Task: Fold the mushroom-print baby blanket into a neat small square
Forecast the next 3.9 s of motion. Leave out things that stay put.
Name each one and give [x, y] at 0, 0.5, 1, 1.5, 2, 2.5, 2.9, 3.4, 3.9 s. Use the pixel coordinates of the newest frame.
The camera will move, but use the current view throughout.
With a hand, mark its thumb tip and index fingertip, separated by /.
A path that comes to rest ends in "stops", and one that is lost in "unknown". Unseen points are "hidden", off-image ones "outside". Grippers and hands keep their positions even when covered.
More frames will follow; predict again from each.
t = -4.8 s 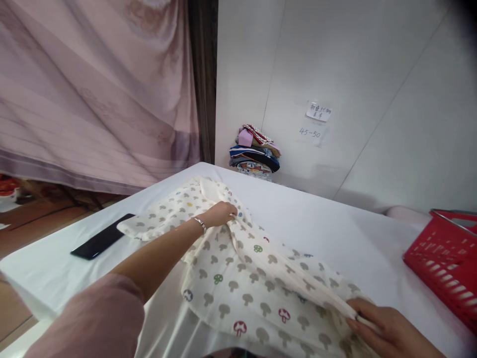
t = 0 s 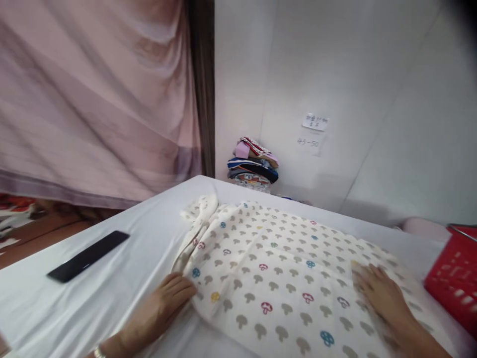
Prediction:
mushroom-print baby blanket: [279, 268] [283, 272] [276, 261] [272, 257] [264, 261] [258, 251] [254, 239] [245, 236] [238, 239]
left hand: [186, 297]/[200, 293] [208, 276]/[217, 273] [201, 258]/[200, 257] [181, 232]/[182, 236] [180, 228]/[180, 221] [159, 227]/[160, 227] [161, 225]/[162, 216] [172, 233]/[179, 215] [162, 219]/[170, 221]
right hand: [352, 278]/[349, 268] [219, 285]/[210, 271] [235, 273]/[231, 263] [225, 289]/[221, 294] [216, 313]/[206, 320] [203, 278]/[205, 277] [187, 220]/[189, 222] [180, 219]/[180, 216] [170, 225]/[167, 226]

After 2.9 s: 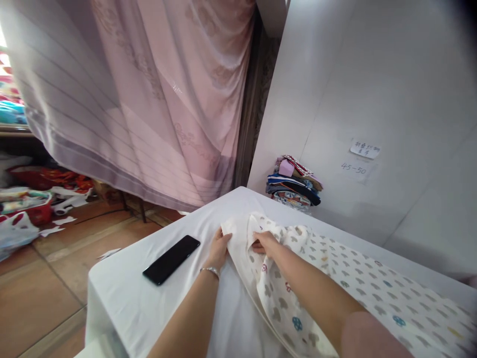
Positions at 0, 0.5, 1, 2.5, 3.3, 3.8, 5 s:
mushroom-print baby blanket: [335, 271] [327, 265] [325, 269] [327, 284] [334, 302] [329, 298] [317, 276]
left hand: [232, 235]/[230, 225] [241, 245]/[246, 227] [238, 230]/[240, 232] [214, 227]/[217, 228] [186, 231]/[183, 219] [173, 242]/[164, 230] [184, 248]/[178, 233]
right hand: [251, 233]/[253, 235] [248, 231]/[246, 228] [241, 236]/[238, 237] [244, 316]/[233, 293] [279, 345]/[271, 348] outside [252, 292]/[249, 291]

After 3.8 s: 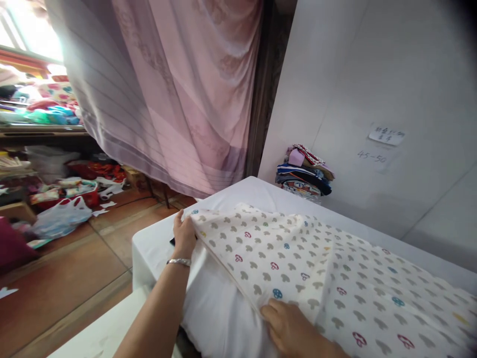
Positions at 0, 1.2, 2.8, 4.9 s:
mushroom-print baby blanket: [324, 271] [315, 252] [314, 256] [373, 303]
left hand: [192, 219]/[184, 209] [201, 224]/[195, 212] [191, 223]/[181, 215] unknown
right hand: [274, 329]/[266, 332] [257, 262]/[255, 262] [265, 305]/[253, 294] [324, 295]/[315, 271]

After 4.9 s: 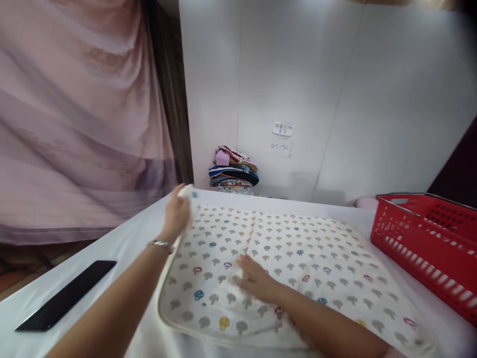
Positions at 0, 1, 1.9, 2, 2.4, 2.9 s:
mushroom-print baby blanket: [276, 264] [278, 254] [301, 259] [300, 257] [303, 258] [306, 262]
right hand: [239, 280]/[237, 261] [339, 286]/[325, 272] [402, 304]/[393, 294] [401, 307]/[392, 296] [390, 290]/[383, 282] [399, 270]/[394, 261]

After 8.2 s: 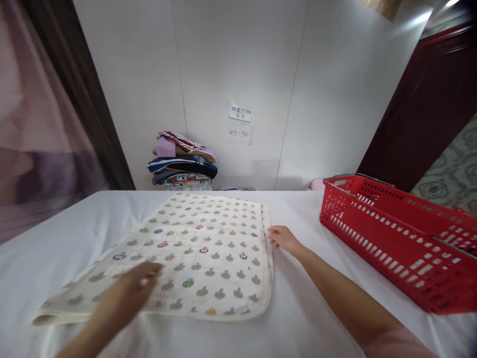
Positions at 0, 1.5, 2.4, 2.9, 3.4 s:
left hand: [174, 275]/[178, 272] [256, 275]/[257, 277] [256, 275]/[257, 276] [256, 275]/[258, 276] [265, 263]/[261, 255]
right hand: [269, 238]/[266, 234] [254, 223]/[255, 221] [251, 220]/[254, 217] [257, 215]/[258, 216] unknown

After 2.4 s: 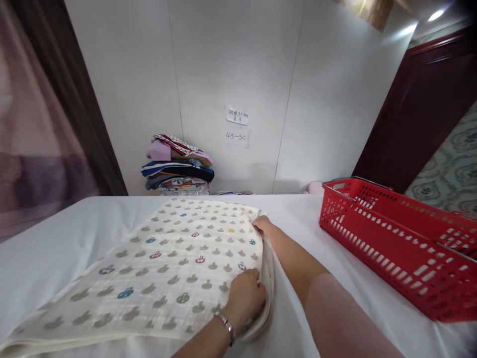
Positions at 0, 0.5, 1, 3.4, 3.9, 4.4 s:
mushroom-print baby blanket: [185, 255] [184, 253] [187, 252] [211, 257] [196, 264] [173, 270]
left hand: [256, 285]/[258, 286] [256, 285]/[258, 286] [265, 272]/[261, 263] [167, 267]/[165, 256] [77, 279]/[71, 283] [54, 277]/[28, 288]

